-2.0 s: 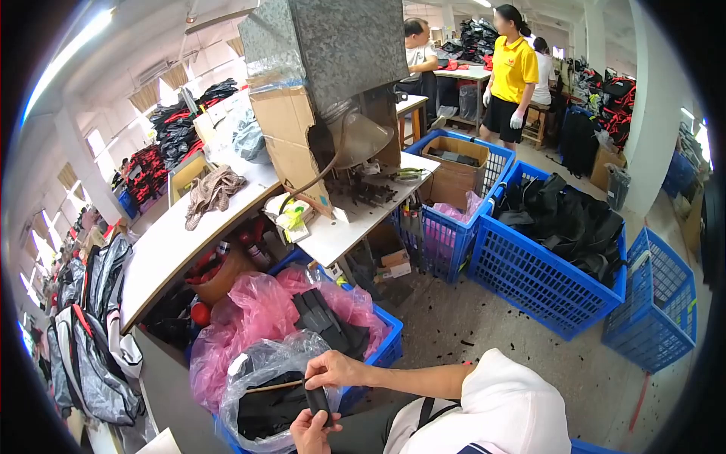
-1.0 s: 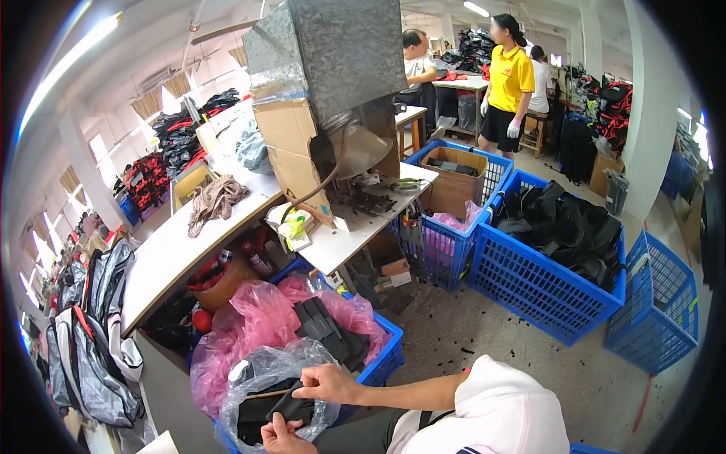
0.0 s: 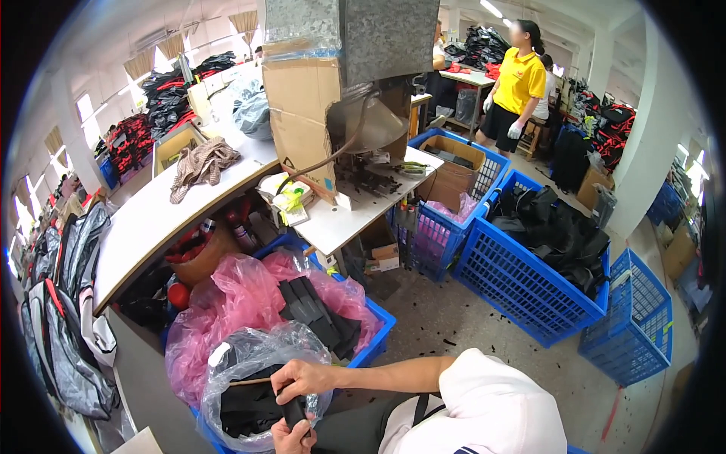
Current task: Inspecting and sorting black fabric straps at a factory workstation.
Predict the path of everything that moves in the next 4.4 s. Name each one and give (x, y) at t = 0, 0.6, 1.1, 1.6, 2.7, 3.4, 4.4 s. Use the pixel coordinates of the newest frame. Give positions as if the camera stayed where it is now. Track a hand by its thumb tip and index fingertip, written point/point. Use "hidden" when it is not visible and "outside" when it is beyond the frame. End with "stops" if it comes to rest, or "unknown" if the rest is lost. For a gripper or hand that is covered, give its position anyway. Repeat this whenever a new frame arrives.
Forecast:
short black handle sleeve: (294, 411) (279, 399) (287, 416) (290, 416) (305, 426) (302, 448) (309, 401)
black webbing strap: hidden hidden hidden hidden hidden (276, 407) (336, 400)
left hand: (307, 420)/(306, 421) (266, 414)/(282, 419) (267, 427)/(281, 405) (271, 419)/(275, 401) (319, 434)/(318, 428) (290, 439)/(296, 431) (313, 395)/(310, 390)
right hand: (281, 401)/(286, 398) (282, 377)/(286, 386) (312, 408)/(296, 412) (308, 400)/(311, 403) (307, 413)/(312, 410) (294, 407)/(295, 402) (371, 396)/(367, 394)

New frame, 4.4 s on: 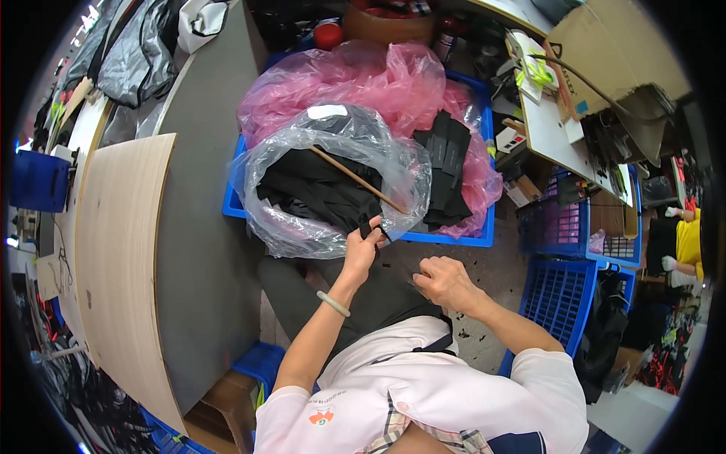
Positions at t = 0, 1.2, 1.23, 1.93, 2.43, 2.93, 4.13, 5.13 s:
short black handle sleeve: (369, 229) (387, 218) (392, 215) (387, 234) (373, 241) (376, 261) (419, 228) (451, 263)
black webbing strap: (397, 257) (419, 210) (424, 208) (453, 238) (433, 265) (405, 274) (396, 198) (454, 241)
left hand: (380, 229)/(381, 220) (402, 212)/(408, 203) (407, 210)/(413, 201) (382, 197)/(391, 212) (370, 211)/(380, 223) (358, 225)/(379, 232) (434, 207)/(438, 195) (467, 247)/(482, 258)
right hand: (426, 287)/(426, 282) (428, 224)/(432, 211) (432, 225)/(438, 211) (464, 248)/(468, 247) (430, 269)/(438, 268) (410, 281)/(417, 279) (403, 261)/(417, 219) (463, 201)/(457, 203)

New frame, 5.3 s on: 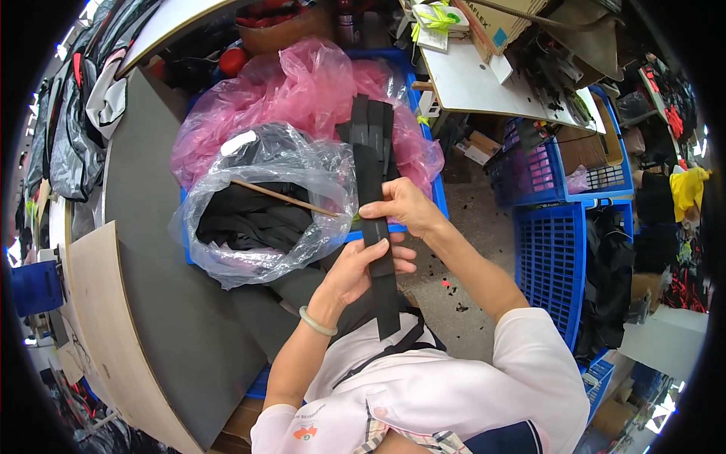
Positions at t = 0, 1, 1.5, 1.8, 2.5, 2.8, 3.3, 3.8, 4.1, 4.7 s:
bundle of black straps: hidden hidden hidden (271, 230) (263, 222) (255, 225) (262, 220) (257, 219) (258, 220) (276, 239)
left hand: (387, 237)/(403, 241) (271, 251)/(270, 250) (270, 234)/(272, 238) (251, 229)/(260, 229) (238, 207)/(237, 201) (254, 210)/(248, 205) (269, 209)/(260, 202) (265, 208)/(274, 199) (243, 199)/(269, 194) (232, 221)/(241, 221)
right hand: (364, 213)/(370, 211) (326, 195)/(325, 192) (285, 231)/(291, 225) (281, 234)/(287, 232) (302, 211)/(306, 208) (276, 222)/(265, 194) (272, 213)/(258, 208) (255, 187)/(251, 183) (257, 185)/(249, 182) (307, 250)/(309, 241)

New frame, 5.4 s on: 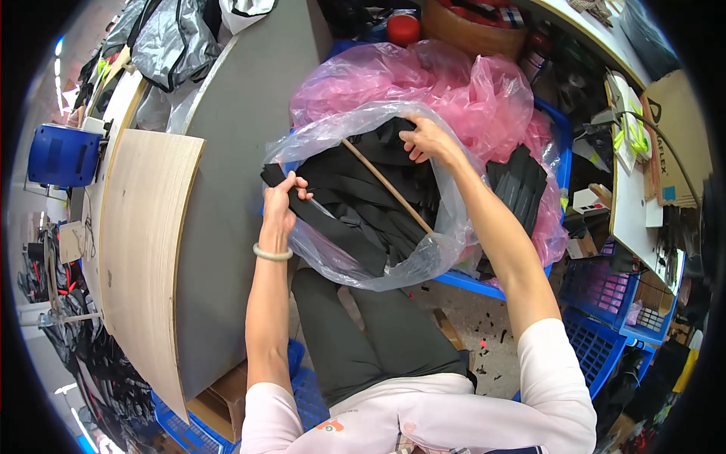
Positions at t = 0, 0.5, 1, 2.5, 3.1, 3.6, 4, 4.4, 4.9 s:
bundle of black straps: (323, 222) (316, 243) (358, 235) (503, 284) (548, 389) (521, 345) (477, 303) (463, 295) (421, 284)
clear plastic bag: (369, 193) (390, 195) stops
left hand: (293, 171)/(300, 171) (285, 193)/(282, 177) (336, 181)/(351, 177) (530, 236)/(525, 242) (614, 380)/(611, 369) (577, 297)/(557, 314) (458, 199)/(466, 229) (428, 196)/(434, 221) (381, 228)/(385, 227)
right hand: (406, 138)/(406, 119) (419, 192)/(417, 180) (401, 141)/(398, 151) (507, 289)/(530, 271) (531, 404)/(583, 331) (492, 362)/(537, 340) (468, 356)/(507, 318) (461, 346)/(486, 318) (454, 339)/(459, 305)

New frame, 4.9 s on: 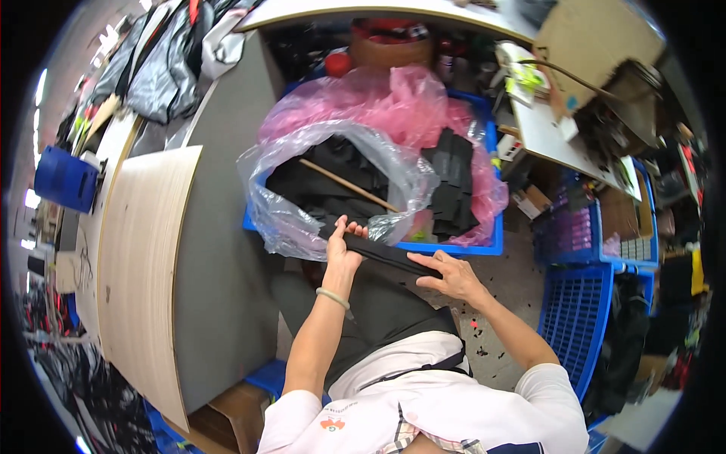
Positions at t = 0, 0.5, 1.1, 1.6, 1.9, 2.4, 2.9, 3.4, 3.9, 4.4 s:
bundle of black straps: (380, 251) (324, 220) (300, 211) (308, 225) (318, 231) (345, 227) (348, 222) (333, 246) (323, 242) (320, 247)
left hand: (339, 218)/(342, 217) (282, 204)/(286, 202) (268, 177)/(263, 176) (276, 191)/(283, 183) (290, 197)/(301, 192) (334, 194)/(336, 197) (328, 193)/(327, 192) (296, 224)/(301, 222) (288, 215)/(290, 217) (280, 227)/(283, 226)
right hand: (421, 287)/(414, 254) (368, 236)/(349, 211) (340, 150)/(342, 143) (343, 168)/(342, 162) (346, 163)/(344, 159) (379, 232)/(375, 229) (348, 197)/(346, 194) (335, 209)/(333, 201) (320, 216)/(309, 206) (361, 240)/(353, 235)

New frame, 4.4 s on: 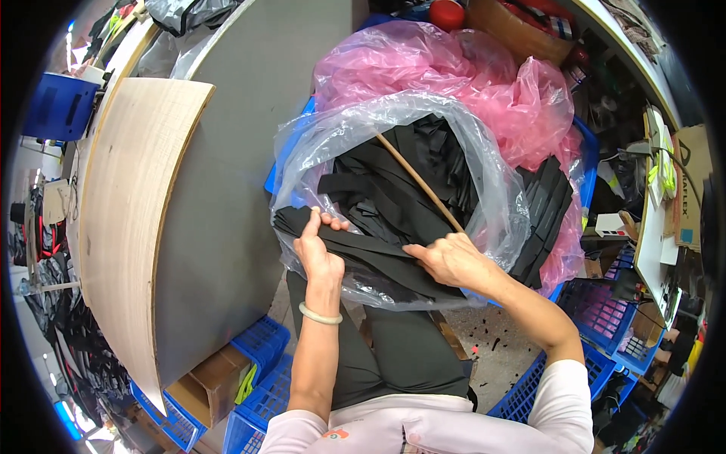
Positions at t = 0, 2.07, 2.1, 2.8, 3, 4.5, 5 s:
bundle of black straps: (369, 257) (296, 304) (288, 309) (323, 294) (290, 287) (603, 276) (669, 368)
left hand: (320, 210)/(325, 208) (233, 261)/(253, 264) (227, 266)/(247, 270) (301, 249)/(295, 231) (218, 247)/(234, 246) (674, 185)/(660, 149) unknown
right hand: (424, 266)/(415, 253) (362, 178)/(365, 170) (360, 177)/(363, 169) (310, 259)/(312, 249) (335, 307)/(333, 298) (677, 176)/(669, 158) unknown

